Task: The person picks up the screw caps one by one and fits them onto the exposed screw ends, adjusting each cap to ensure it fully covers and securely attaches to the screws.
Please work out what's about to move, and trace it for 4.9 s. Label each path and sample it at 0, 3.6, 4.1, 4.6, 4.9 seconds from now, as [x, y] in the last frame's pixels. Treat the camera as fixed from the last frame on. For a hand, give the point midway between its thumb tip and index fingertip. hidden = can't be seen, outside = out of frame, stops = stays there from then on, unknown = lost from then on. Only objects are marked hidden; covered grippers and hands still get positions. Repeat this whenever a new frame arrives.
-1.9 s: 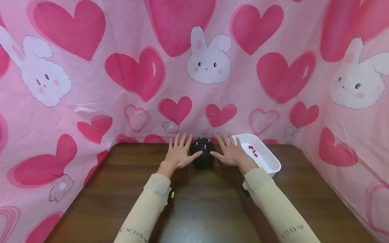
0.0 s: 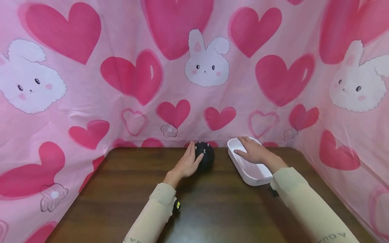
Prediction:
right hand: [237, 145] [256, 152] unknown

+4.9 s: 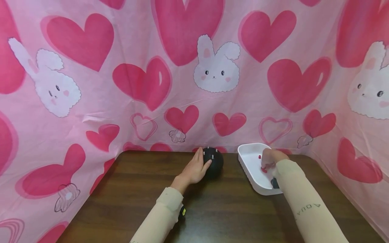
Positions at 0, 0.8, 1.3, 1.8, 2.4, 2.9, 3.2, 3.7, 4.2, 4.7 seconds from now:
small red screw cap: hidden hidden hidden hidden [247, 161] [249, 157] [247, 154] [241, 148] [236, 148] [230, 147]
right hand: [265, 168] [256, 171] [251, 172] [251, 172] [248, 163] [249, 158] [248, 153] [243, 149] [235, 148] [229, 148]

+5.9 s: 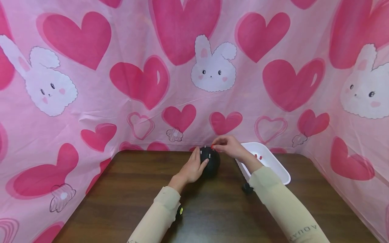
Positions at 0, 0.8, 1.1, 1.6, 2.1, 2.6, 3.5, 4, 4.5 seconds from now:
small red screw cap: [213, 147] [205, 147] [202, 149] stops
right hand: [213, 146] [205, 147] [203, 148] [201, 151] [200, 152] [201, 152] [208, 151] [213, 152] [218, 153]

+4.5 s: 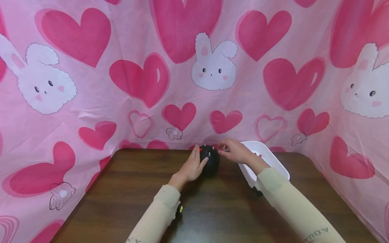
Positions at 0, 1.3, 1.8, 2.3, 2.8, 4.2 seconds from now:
right hand: [218, 152] [234, 156] [240, 156] [244, 156] [250, 157] [259, 167]

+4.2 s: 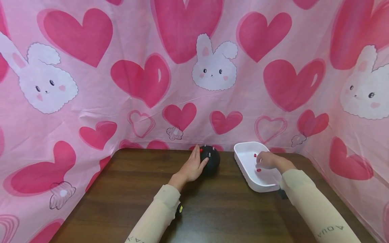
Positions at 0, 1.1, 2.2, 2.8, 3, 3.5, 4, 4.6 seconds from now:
small red screw cap: [259, 170] [259, 170] [255, 173] [256, 173] [255, 173] [252, 175] stops
right hand: [259, 167] [258, 170] [256, 173] [257, 174] [257, 175] [252, 176] [251, 177] [250, 178]

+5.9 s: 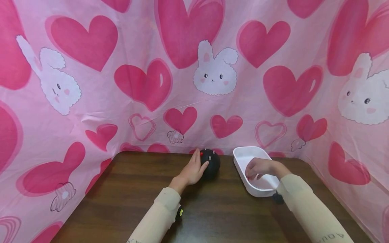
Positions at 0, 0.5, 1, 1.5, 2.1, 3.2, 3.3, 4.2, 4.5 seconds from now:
small red screw cap: [249, 178] [246, 172] [243, 165] [238, 158] [231, 153] [222, 146] [221, 146] [211, 145] [208, 146]
right hand: [249, 179] [248, 173] [244, 165] [238, 157] [231, 153] [221, 145] [220, 144] [210, 143] [208, 142]

